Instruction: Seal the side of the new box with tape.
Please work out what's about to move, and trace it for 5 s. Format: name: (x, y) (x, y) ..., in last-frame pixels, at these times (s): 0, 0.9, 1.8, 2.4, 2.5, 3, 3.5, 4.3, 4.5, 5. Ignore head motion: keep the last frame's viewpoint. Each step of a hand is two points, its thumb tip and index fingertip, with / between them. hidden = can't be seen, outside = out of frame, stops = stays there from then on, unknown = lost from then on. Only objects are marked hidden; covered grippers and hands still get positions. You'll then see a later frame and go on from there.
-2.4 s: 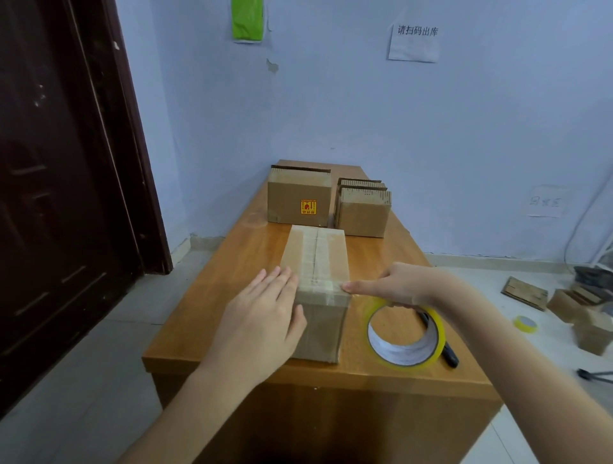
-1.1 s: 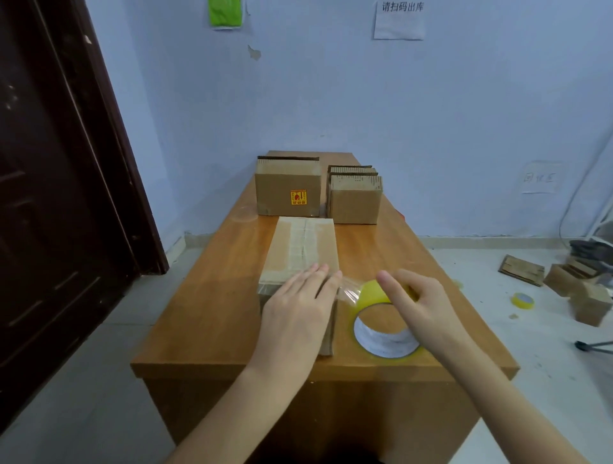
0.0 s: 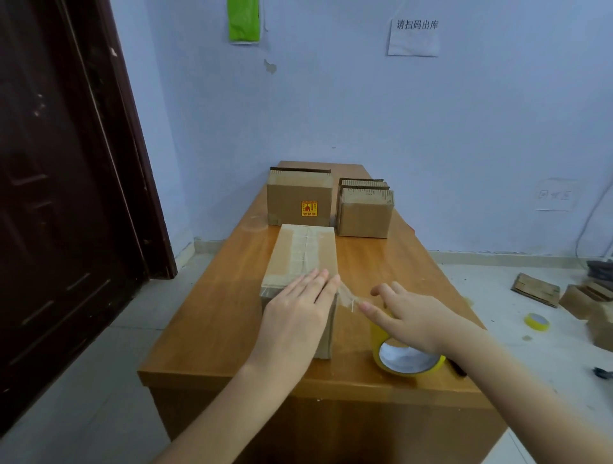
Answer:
black utility knife: (457, 367) (457, 367) (437, 329) (393, 306) (379, 309) (374, 320) (346, 376) (473, 299) (449, 311) hidden
left hand: (316, 349)/(331, 294) (337, 286)/(348, 253) (344, 286)/(349, 261) (333, 287)/(351, 259) (330, 286)/(350, 259) (325, 285)/(346, 261) (325, 285)/(346, 260) (326, 285)/(345, 261) (327, 286)/(346, 261) (332, 288)/(345, 263)
right hand: (359, 300)/(366, 289) (339, 300)/(337, 266) (435, 328)/(448, 330) (396, 322)/(383, 329) (384, 314)/(383, 336) (373, 314)/(359, 292) (345, 365)/(323, 345) (460, 304)/(463, 294) (448, 322)/(450, 316) (432, 302)/(438, 283)

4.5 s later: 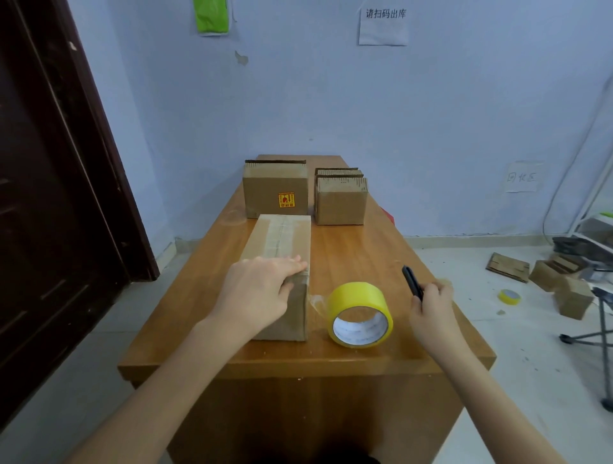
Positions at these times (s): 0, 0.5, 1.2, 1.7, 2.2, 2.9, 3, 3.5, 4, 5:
plain taped cardboard box: (278, 268) (278, 268) (275, 269) (275, 268) (276, 268) (272, 266) (272, 267) (273, 278) stops
yellow packing tape roll: (359, 315) (359, 315) (359, 338) (375, 362) (385, 327) (390, 320) (393, 319) (362, 334) stops
black utility knife: (414, 285) hidden hidden (410, 326) stops
left hand: (299, 268)/(316, 244) (303, 270)/(315, 246) (311, 265)/(318, 240) (310, 264)/(317, 242) (314, 266)/(319, 243) (344, 279)/(310, 263) (329, 265)/(311, 255) (289, 268)/(295, 237) (237, 289)/(259, 260) (248, 289)/(257, 261)
right hand: (417, 296)/(419, 291) (401, 279)/(407, 261) (314, 301)/(314, 303) (338, 313)/(332, 322) (364, 266)/(360, 275) (343, 300)/(346, 288) (337, 307)/(348, 284) (321, 273)/(320, 235) (305, 293)/(287, 270) (295, 277)/(290, 264)

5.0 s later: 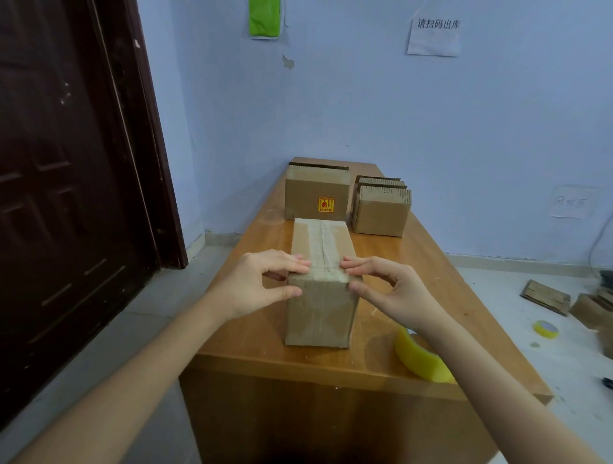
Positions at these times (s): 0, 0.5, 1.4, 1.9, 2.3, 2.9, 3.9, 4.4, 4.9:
plain taped cardboard box: (322, 281) (322, 281) (323, 280) (322, 281) (322, 282) (301, 280) (306, 255) (321, 210) (317, 224)
left hand: (300, 292)/(311, 264) (307, 292)/(310, 268) (321, 280)/(311, 269) (299, 277)/(309, 262) (307, 279)/(309, 263) (338, 293)/(345, 265) (273, 183)/(261, 191) (284, 169)/(270, 184) (289, 250)/(252, 207)
right hand: (350, 285)/(343, 271) (348, 288)/(345, 270) (327, 286)/(353, 260) (354, 281)/(346, 265) (340, 282)/(345, 268) (350, 264)/(341, 248) (355, 225)/(372, 240) (372, 187)/(385, 188) (347, 254)/(371, 231)

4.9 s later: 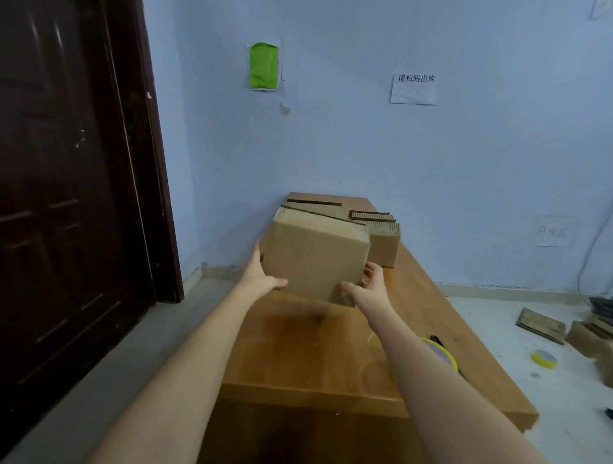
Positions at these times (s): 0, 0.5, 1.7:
plain taped cardboard box: (315, 256) (308, 274) (314, 245)
left hand: (290, 281)/(256, 241) (288, 298)/(265, 274) (293, 263)/(274, 249)
right hand: (343, 283)/(364, 262) (331, 292)/(351, 272) (334, 270)/(347, 261)

